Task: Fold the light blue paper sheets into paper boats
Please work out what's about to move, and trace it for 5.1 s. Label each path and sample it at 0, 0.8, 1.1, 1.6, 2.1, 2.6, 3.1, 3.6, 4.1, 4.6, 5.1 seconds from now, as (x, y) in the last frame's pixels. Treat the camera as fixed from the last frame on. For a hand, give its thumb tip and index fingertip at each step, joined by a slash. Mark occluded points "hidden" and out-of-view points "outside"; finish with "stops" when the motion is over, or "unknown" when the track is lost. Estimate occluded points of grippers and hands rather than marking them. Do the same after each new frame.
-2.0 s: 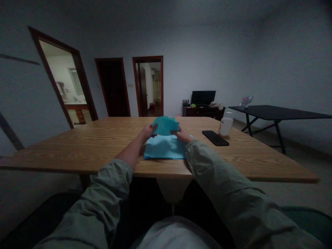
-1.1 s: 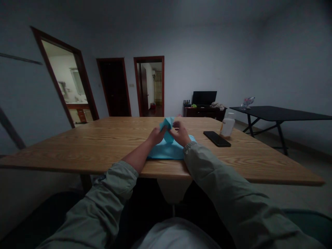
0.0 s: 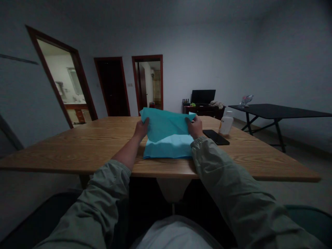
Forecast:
creased light blue paper sheet: (167, 124) (166, 134) (168, 130) (167, 133) (169, 143) (173, 144) (175, 144) (175, 144) (173, 145) (173, 145) (169, 146)
left hand: (149, 118)/(150, 123) (149, 123)/(149, 125) (150, 121)/(150, 125) (151, 128)/(149, 131) (151, 141)/(147, 141) (166, 140)/(164, 134) unknown
right hand: (187, 119)/(189, 120) (182, 130)/(184, 131) (185, 130)/(183, 128) (185, 137)/(187, 137) (189, 143)/(191, 144) (189, 142)/(193, 144) (188, 133)/(187, 134) (189, 132)/(185, 128) (190, 140)/(189, 139) (175, 132)/(175, 129) (167, 141)/(168, 141)

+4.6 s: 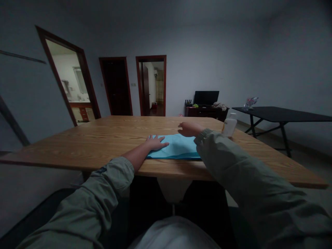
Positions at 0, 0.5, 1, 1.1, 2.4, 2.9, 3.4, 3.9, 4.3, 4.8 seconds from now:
left hand: (169, 144)/(165, 137) (168, 141)/(165, 136) (164, 140)/(161, 136) (164, 140)/(160, 136) (158, 138)/(152, 135) (142, 129)/(140, 127) (147, 126)/(147, 125) (141, 132)/(140, 131) (141, 133)/(140, 132) (146, 134)/(144, 132)
right hand: (177, 132)/(178, 129) (169, 140)/(170, 140) (178, 140)/(181, 136) (178, 140)/(181, 136) (192, 134)/(196, 133) (205, 132)/(212, 127) unknown

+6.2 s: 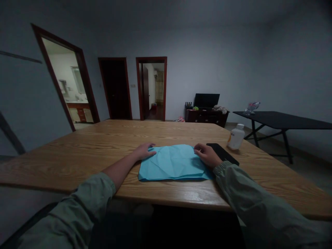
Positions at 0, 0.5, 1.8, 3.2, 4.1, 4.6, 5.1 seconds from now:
creased light blue paper sheet: (173, 161) (173, 160) (172, 143) (176, 143) (179, 146) (179, 146) (181, 143)
stack of light blue paper sheets: (175, 178) (174, 177) (176, 152) (170, 146) stops
left hand: (156, 153)/(155, 146) (158, 149)/(158, 148) (160, 152)/(159, 148) (165, 154)/(170, 151) (162, 156)/(167, 154) (163, 155)/(167, 154) (162, 146)/(163, 148)
right hand: (194, 152)/(194, 152) (197, 180)/(193, 163) (188, 150)/(188, 147) (198, 138)/(201, 128) unknown

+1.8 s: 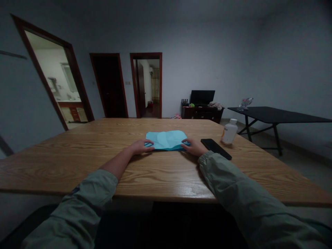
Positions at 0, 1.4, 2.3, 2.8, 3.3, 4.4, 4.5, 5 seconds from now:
creased light blue paper sheet: (167, 139) (171, 139) (173, 142) (173, 142) (173, 139) (165, 148) stops
stack of light blue paper sheets: (168, 148) (158, 141) stops
left hand: (154, 148)/(153, 144) (158, 150)/(163, 148) (156, 152)/(161, 150) (157, 152)/(161, 150) (155, 143)/(156, 145) (155, 149)/(155, 145) (157, 151)/(155, 145) (161, 155)/(158, 146)
right hand: (182, 145)/(182, 143) (191, 133)/(194, 123) unknown

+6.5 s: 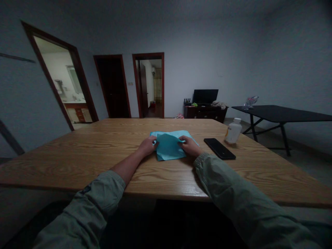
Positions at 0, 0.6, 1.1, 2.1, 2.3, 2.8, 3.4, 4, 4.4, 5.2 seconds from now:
creased light blue paper sheet: (169, 146) (170, 152) (171, 152) (170, 152) (169, 152) (169, 147) (164, 137) (167, 140) stops
left hand: (159, 143)/(159, 143) (155, 149)/(164, 146) (167, 161)/(170, 151) (164, 161)/(165, 149) (162, 161)/(163, 149) (167, 154)/(165, 142) (167, 141)/(168, 137) (167, 140)/(167, 135) (164, 137)/(164, 140) (155, 142)/(154, 139)
right hand: (178, 143)/(178, 143) (184, 147)/(178, 145) (177, 153)/(175, 148) (175, 150)/(176, 143) (176, 150)/(178, 144) (174, 138)/(167, 141) (165, 147)/(167, 131) (167, 146)/(169, 132) (171, 140)/(169, 139) (180, 140)/(176, 138)

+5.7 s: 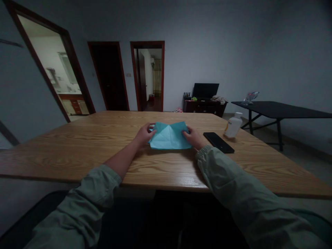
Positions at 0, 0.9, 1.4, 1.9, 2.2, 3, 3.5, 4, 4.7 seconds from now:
creased light blue paper sheet: (170, 136) (172, 146) (172, 145) (171, 145) (170, 144) (171, 145) (172, 145) (167, 144) (168, 144)
left hand: (157, 132)/(157, 125) (171, 153)/(173, 143) (168, 152)/(171, 144) (160, 149)/(165, 143) (161, 142)/(162, 141) (160, 144)/(156, 140) (160, 143)/(160, 141) (159, 141)/(163, 140) (159, 145)/(157, 143)
right hand: (182, 132)/(179, 128) (174, 151)/(171, 142) (178, 154)/(172, 143) (180, 146)/(175, 142) (181, 143)/(178, 142) (185, 143)/(182, 140) (185, 143)/(182, 141) (175, 146)/(171, 140) (175, 146)/(174, 144)

